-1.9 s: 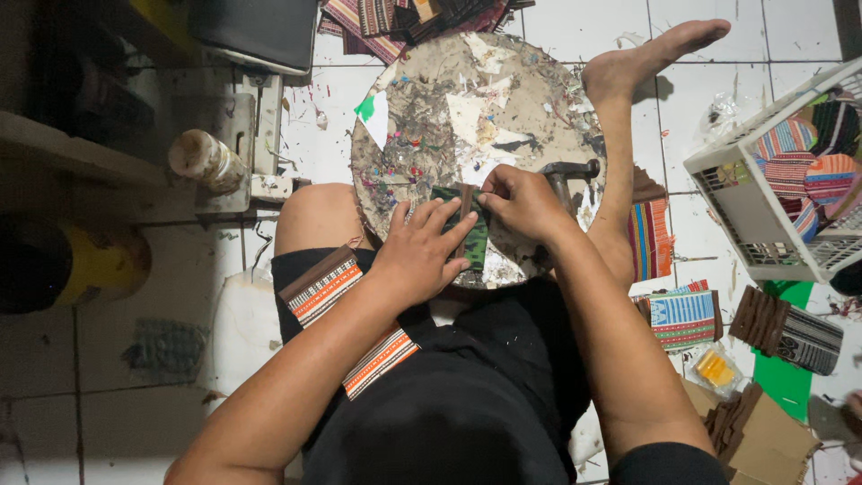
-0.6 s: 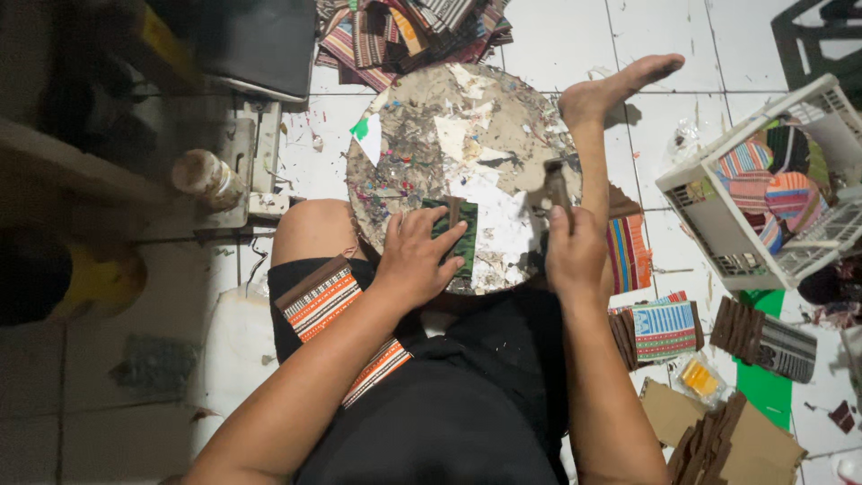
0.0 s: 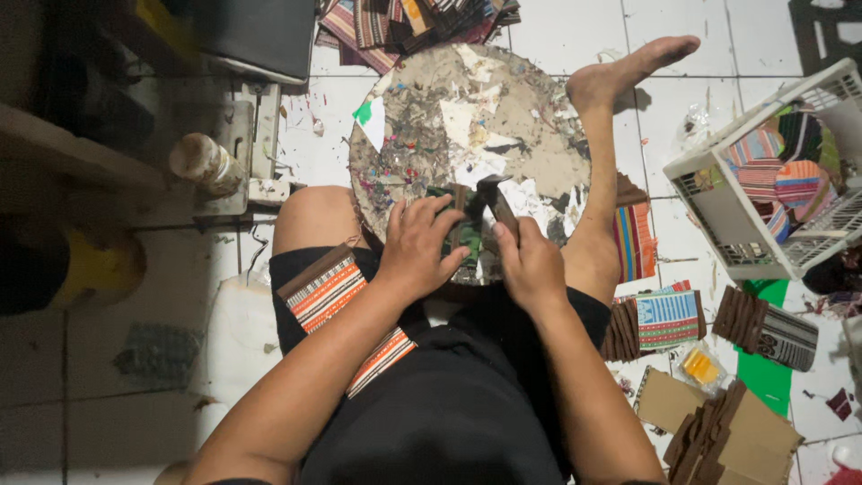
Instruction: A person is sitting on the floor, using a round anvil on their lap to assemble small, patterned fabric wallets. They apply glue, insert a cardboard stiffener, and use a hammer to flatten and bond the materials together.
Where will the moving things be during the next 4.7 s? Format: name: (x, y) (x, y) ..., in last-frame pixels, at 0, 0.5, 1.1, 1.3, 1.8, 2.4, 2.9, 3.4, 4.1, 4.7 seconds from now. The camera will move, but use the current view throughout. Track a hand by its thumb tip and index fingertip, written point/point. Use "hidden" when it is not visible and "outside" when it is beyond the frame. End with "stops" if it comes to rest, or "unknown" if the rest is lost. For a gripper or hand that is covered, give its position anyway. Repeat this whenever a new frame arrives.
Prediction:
claw hammer with wooden handle: (498, 203) (490, 239) (485, 266) (488, 265) (489, 267) (543, 186) stops
green and black patterned fabric wallet: (459, 226) (456, 226) (456, 221) (457, 221) (457, 221) (453, 226) (471, 223) (466, 257) (446, 305) (456, 319)
left hand: (465, 255)/(462, 213) (450, 254)/(450, 195) (449, 259)/(460, 216) (443, 258)/(464, 222) (444, 258)/(462, 227) (444, 214)/(441, 160) (440, 225)/(435, 216) (424, 259)/(436, 246) (459, 298)/(452, 289) (473, 318)/(466, 315)
right hand: (498, 227)/(512, 236) (486, 262)/(503, 267) (483, 293)/(505, 291) (490, 292)/(507, 291) (491, 298)/(511, 295) (540, 215)/(567, 203) (532, 244)/(512, 227) (528, 242)/(514, 246) (465, 296)/(457, 287) (482, 312)/(472, 316)

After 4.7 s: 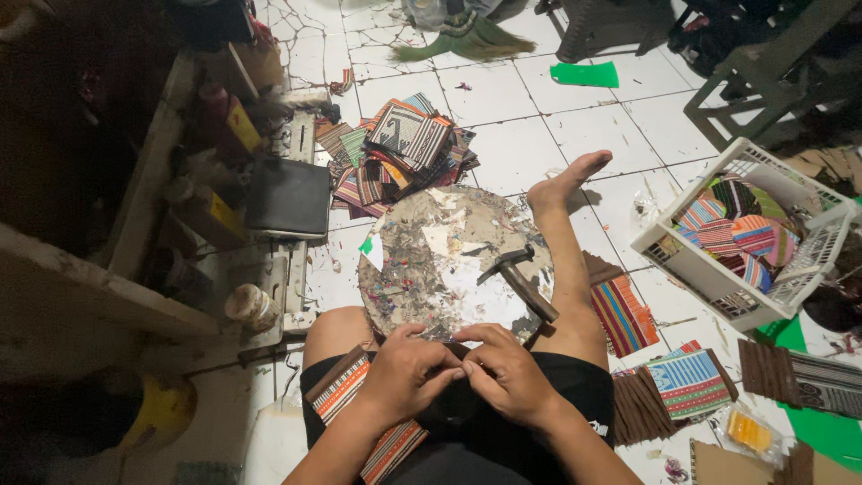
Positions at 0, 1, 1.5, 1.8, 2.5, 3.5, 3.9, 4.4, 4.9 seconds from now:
claw hammer with wooden handle: (516, 276) (516, 276) (516, 276) (516, 276) (516, 276) (517, 270) (509, 245) (504, 251) (504, 251)
green and black patterned fabric wallet: (455, 384) (417, 365) (429, 303) (427, 303) (370, 218) (411, 139) stops
orange and white striped fabric wallet: (366, 415) (366, 415) (366, 415) (366, 415) (364, 406) (369, 407) (363, 408) (412, 393) (381, 368)
left hand: (463, 372)/(457, 371) (380, 317)/(382, 322) (392, 327)/(378, 314) (390, 329)/(378, 319) (331, 380)/(326, 369) (354, 377)/(336, 367) (344, 390)/(345, 384) (422, 392)/(423, 385) (388, 385)/(393, 375)
right hand: (468, 365)/(463, 372) (467, 365)/(473, 354) (485, 320)/(485, 302) (485, 316)/(484, 298) (425, 223)/(402, 204) (530, 293)/(538, 278) (500, 273)/(510, 255) (426, 350)/(426, 358) (480, 331)/(484, 325)

